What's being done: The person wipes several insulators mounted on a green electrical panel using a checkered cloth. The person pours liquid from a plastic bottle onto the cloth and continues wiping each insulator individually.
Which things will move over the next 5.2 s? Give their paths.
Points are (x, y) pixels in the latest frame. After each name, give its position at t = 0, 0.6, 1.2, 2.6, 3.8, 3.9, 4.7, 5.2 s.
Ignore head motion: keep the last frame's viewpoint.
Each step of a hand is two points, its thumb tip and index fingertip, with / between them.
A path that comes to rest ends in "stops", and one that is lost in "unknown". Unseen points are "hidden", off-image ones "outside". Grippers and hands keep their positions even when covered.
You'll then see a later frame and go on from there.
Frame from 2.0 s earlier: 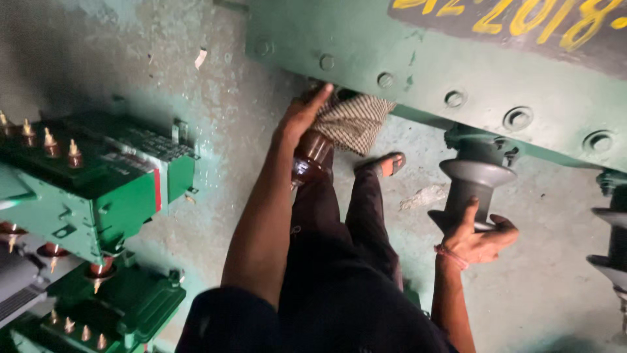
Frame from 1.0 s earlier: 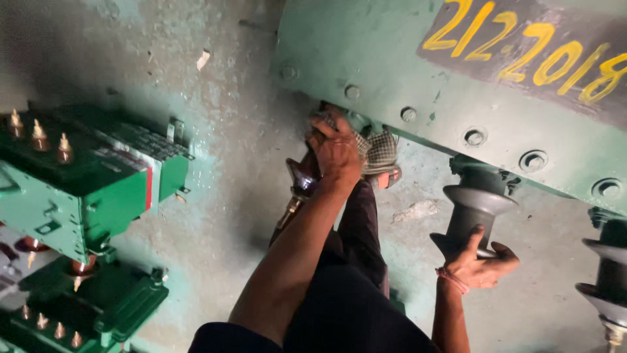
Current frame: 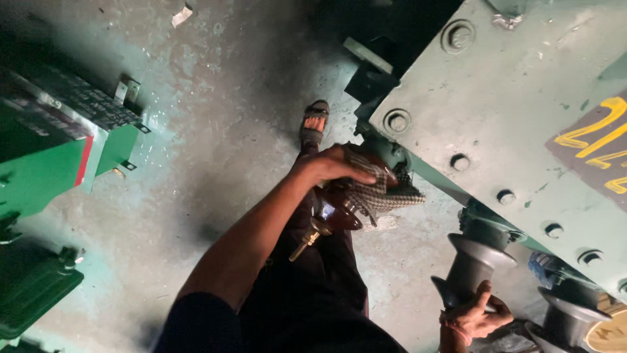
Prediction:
checkered cloth: (377, 188) (372, 209) (371, 182) (319, 148) (296, 137) (303, 121) (320, 148) (350, 190)
left hand: (372, 185)/(363, 169) (346, 194)/(368, 199) (371, 180)/(352, 138) (308, 173)/(309, 155) (327, 184)/(338, 182) (346, 187)/(354, 186) (368, 169)/(358, 138) (355, 171)/(342, 144)
right hand: (478, 283)/(492, 300) (461, 294)/(519, 313) (475, 273)/(483, 291) (368, 164)/(350, 173) (386, 209)/(393, 210) (388, 203)/(403, 204) (477, 254)/(478, 270) (469, 257)/(470, 272)

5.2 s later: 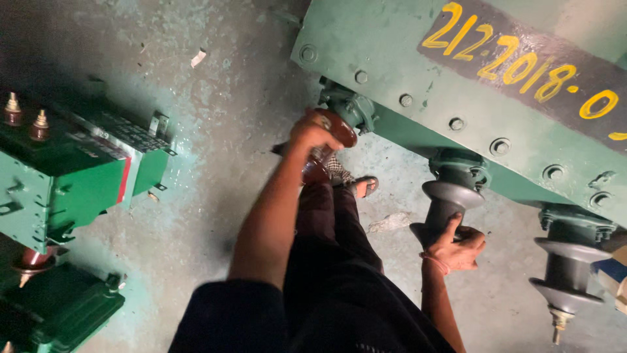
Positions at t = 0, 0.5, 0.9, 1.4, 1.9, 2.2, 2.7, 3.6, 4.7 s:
checkered cloth: (333, 167) (290, 111) (347, 168) (292, 136) (304, 126) (336, 143) (300, 106) (279, 255) outside
left hand: (335, 148)/(321, 128) (348, 155)/(328, 131) (331, 151)/(335, 150) (301, 153)/(303, 143) (324, 163)/(325, 159) (313, 128)/(330, 129) (302, 160)/(297, 157) (264, 246)/(284, 211) (507, 262)/(510, 249)
right hand: (455, 217)/(461, 233) (456, 221)/(463, 238) (460, 233)/(463, 247) (448, 238)/(452, 249) (431, 225)/(437, 238) (427, 229)/(435, 240) (427, 228)/(435, 240) (429, 287)/(461, 263) outside

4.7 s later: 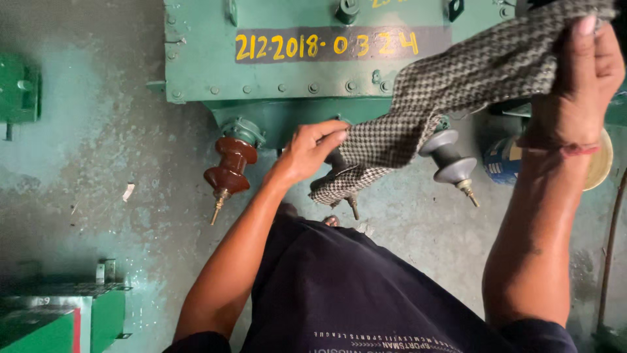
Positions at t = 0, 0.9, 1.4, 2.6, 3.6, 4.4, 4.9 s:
checkered cloth: (431, 98) (427, 112) (385, 118) (357, 119) (336, 120) (303, 147) (299, 146)
left hand: (345, 139)/(348, 136) (387, 75)/(393, 76) (299, 79)/(322, 59) (311, 71)/(317, 63) (259, 85)/(275, 80) (287, 146)/(278, 139) (286, 139)/(287, 134)
right hand: (587, 18)/(555, 27) outside/(615, 58) (456, 177)/(467, 163) (469, 107)/(459, 115) (449, 94)/(443, 99) (356, 137)/(358, 124) (313, 174)/(324, 153)

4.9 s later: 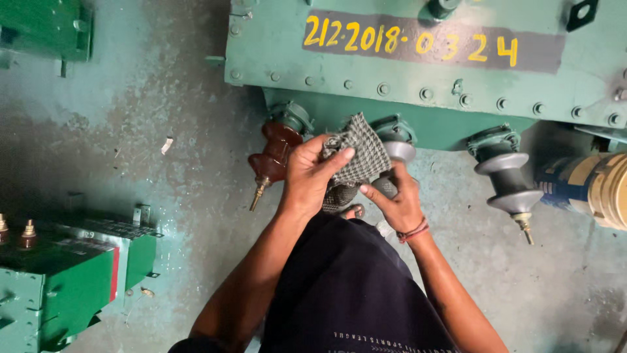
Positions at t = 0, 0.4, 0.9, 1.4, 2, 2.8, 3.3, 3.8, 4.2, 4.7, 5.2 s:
checkered cloth: (357, 157) (362, 144) (370, 144) (337, 139) (330, 161) (307, 253) (508, 284) (567, 238) (617, 231) (549, 101) (487, 120)
clear plastic bottle with blue label: outside outside outside outside outside (471, 125) (552, 227) (561, 249) (556, 213) (587, 206) (616, 229)
white bottle cap: hidden hidden hidden hidden hidden hidden (580, 207) (597, 244) (577, 189) (556, 128) (538, 77)
left hand: (347, 152)/(348, 146) (363, 155)/(356, 147) (355, 127)/(363, 130) (286, 98)/(316, 91) (313, 158)/(322, 155) (274, 276)/(289, 268) (532, 258)/(518, 243) (620, 266)/(624, 234) (623, 242)/outside (537, 111)/(558, 83) (509, 86)/(493, 82)
right hand: (365, 187)/(380, 165) (372, 147)/(374, 142) (398, 139)/(389, 138) (362, 163)/(362, 146) outside unknown

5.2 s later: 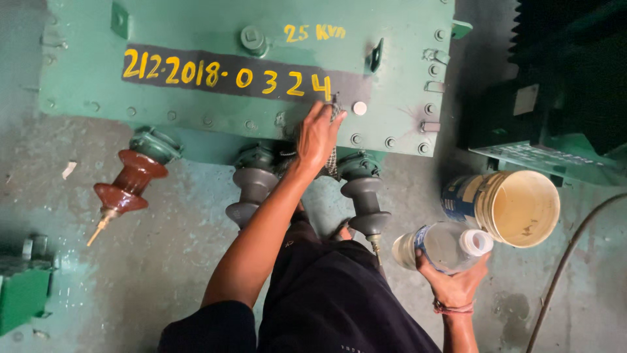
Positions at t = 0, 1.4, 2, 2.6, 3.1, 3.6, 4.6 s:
checkered cloth: (331, 147) (236, 343) outside outside (252, 295) (247, 285) (294, 255)
clear plastic bottle with blue label: (437, 247) (337, 285) (274, 308) (285, 294) (345, 252) (342, 246) (375, 228)
left hand: (344, 116)/(333, 113) (226, 349)/(243, 301) outside/(198, 351) outside/(203, 352) (236, 314)/(253, 273) (231, 298)/(255, 265) (254, 267)/(264, 253)
right hand: (421, 251)/(465, 231) (320, 325)/(298, 271) (283, 340)/(245, 297) (299, 326)/(267, 287) (324, 293)/(305, 235) (320, 289)/(304, 230) (370, 251)/(369, 207)

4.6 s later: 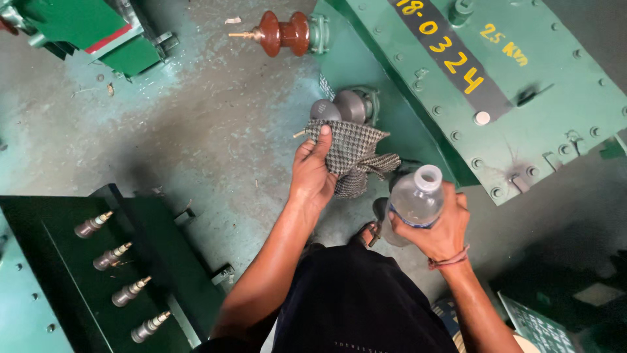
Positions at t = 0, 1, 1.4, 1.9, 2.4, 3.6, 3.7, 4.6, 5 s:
checkered cloth: (351, 153) (403, 137) (465, 171) (480, 175) (480, 168) (306, 198) (308, 194) (362, 173) (357, 172)
clear plastic bottle with blue label: (412, 206) (540, 229) (508, 212) (482, 204) (485, 257) (564, 87) (564, 87) hidden hidden
white bottle cap: (482, 118) (471, 124) (511, 158) (520, 173) (527, 224) hidden hidden hidden hidden
left hand: (323, 129)/(336, 130) (467, 132)/(466, 115) (498, 165)/(491, 152) (495, 184)/(513, 162) (492, 240)/(524, 207) (283, 191)/(275, 200) (294, 184)/(293, 197) (345, 113)/(317, 109) (351, 133)/(316, 111)
right hand: (393, 216)/(428, 183) (514, 229)/(569, 222) (490, 222)/(531, 200) (469, 217)/(504, 187) (494, 281)/(477, 228) unknown

